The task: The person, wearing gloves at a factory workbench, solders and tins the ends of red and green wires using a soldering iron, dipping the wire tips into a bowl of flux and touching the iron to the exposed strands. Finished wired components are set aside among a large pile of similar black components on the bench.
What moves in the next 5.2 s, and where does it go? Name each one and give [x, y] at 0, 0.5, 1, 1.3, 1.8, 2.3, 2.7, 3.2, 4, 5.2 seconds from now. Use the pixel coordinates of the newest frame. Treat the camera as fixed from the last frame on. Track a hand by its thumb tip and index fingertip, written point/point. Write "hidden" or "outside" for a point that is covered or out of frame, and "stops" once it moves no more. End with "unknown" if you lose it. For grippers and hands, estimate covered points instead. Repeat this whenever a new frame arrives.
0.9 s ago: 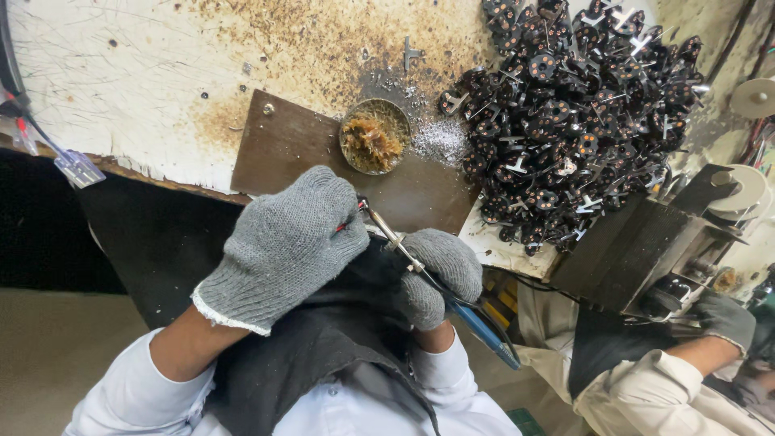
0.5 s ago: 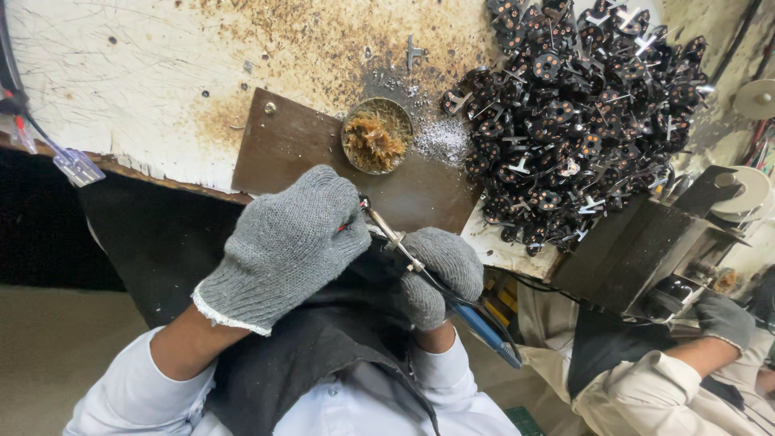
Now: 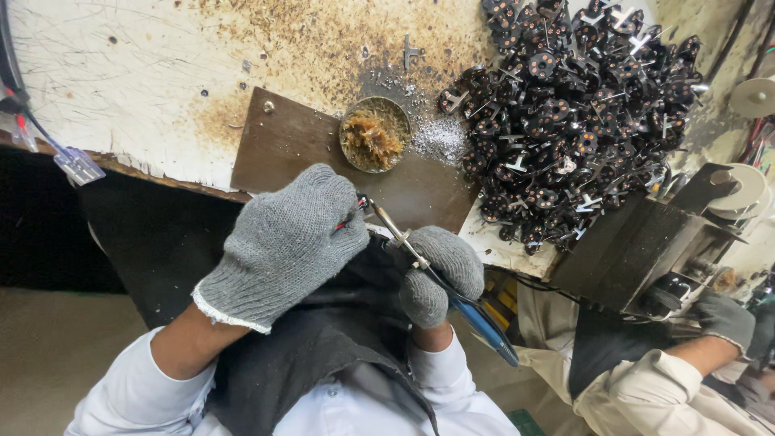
blue-handled soldering iron: [436, 277] [433, 277] [442, 275] [442, 277] [442, 276] [510, 270] [476, 262] [519, 259] [481, 122] [427, 203]
small black component with wires: [352, 212] [352, 212] [354, 211] [355, 212] [355, 211] [355, 209] [325, 194] [284, 180] [318, 189] hidden
left hand: [362, 226]/[344, 214] [362, 223]/[344, 213] [363, 225]/[343, 213] [363, 229]/[344, 213] [362, 227]/[345, 211] [362, 220]/[342, 212] [329, 211]/[313, 201] [293, 192]/[275, 190] [325, 198]/[306, 195] outside
right hand: [399, 266]/[401, 250] [395, 262]/[397, 244] [404, 256]/[409, 242] [403, 264]/[406, 249] [406, 267]/[411, 248] [476, 251]/[494, 249] [458, 248]/[463, 227] [495, 268]/[529, 225] [462, 123]/[490, 88] [394, 204]/[408, 194]

